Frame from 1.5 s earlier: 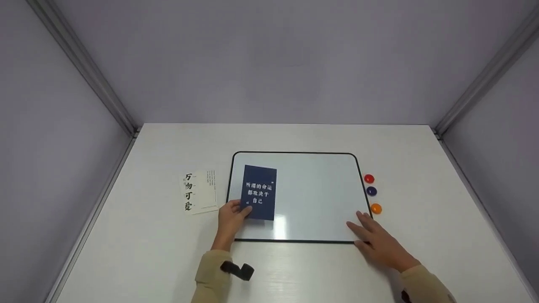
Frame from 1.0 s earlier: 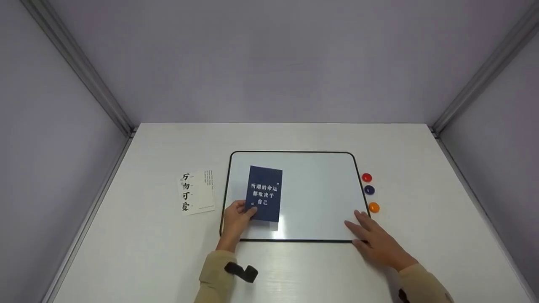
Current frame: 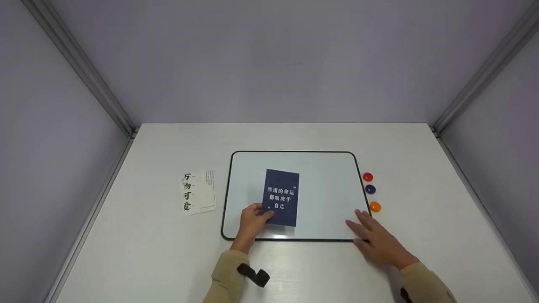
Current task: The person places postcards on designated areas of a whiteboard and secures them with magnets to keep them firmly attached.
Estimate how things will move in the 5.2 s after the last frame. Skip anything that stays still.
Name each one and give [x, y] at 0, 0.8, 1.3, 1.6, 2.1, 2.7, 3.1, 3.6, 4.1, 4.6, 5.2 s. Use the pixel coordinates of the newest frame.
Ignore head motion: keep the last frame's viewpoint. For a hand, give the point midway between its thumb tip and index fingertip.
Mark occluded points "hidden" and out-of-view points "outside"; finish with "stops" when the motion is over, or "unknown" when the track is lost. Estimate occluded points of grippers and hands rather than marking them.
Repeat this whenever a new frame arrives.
dark blue postcard: [280, 198] [290, 198] [300, 199] [302, 200] [309, 202] [315, 205] [319, 206] [321, 206] stops
left hand: [271, 208] [282, 209] [291, 209] [294, 211] [302, 215] [307, 217] stops

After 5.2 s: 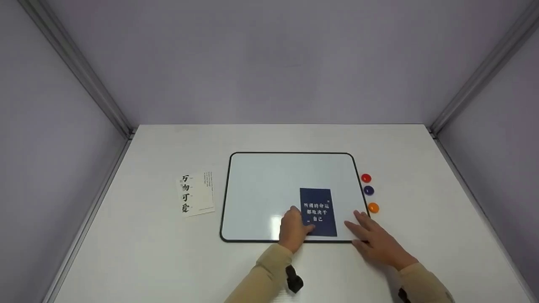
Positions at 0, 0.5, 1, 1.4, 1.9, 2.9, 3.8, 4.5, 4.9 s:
dark blue postcard: [318, 211] [318, 212] [318, 212] [318, 212] [318, 212] [322, 212] [330, 212] [334, 212] [336, 212]
left hand: [309, 220] [304, 219] [304, 221] [306, 224] [308, 229] [316, 236] [325, 236] [330, 237] [331, 236]
right hand: [347, 229] [351, 229] [364, 222] [372, 220] [376, 219] [378, 213] [377, 210] stops

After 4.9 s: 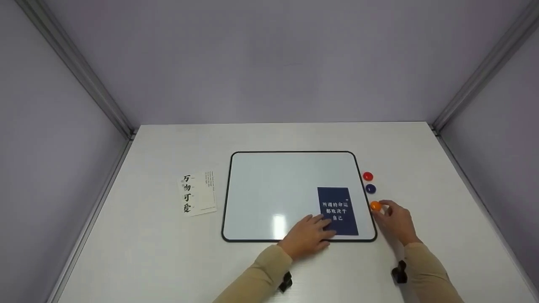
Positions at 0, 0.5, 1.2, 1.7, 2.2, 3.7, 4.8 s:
orange round magnet: [376, 206] [375, 206] [376, 206] [375, 204] [373, 203] [359, 195] [351, 193]
right hand: [375, 206] [375, 206] [375, 205] [375, 203] [373, 201] [358, 194] [350, 191]

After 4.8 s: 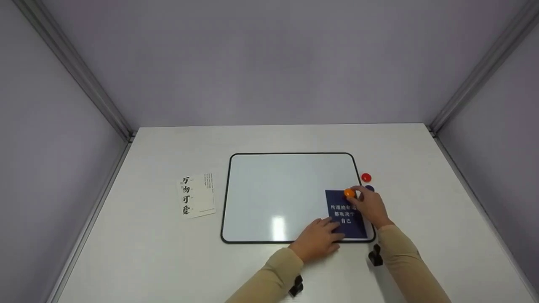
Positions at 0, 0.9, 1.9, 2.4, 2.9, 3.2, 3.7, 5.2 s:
left hand: [342, 238] [342, 238] [342, 238] [341, 237] [341, 236] [341, 237] [342, 238] [326, 230]
right hand: [349, 192] [343, 189] [343, 189] [342, 190] [344, 190] [346, 191] [346, 196] [351, 216]

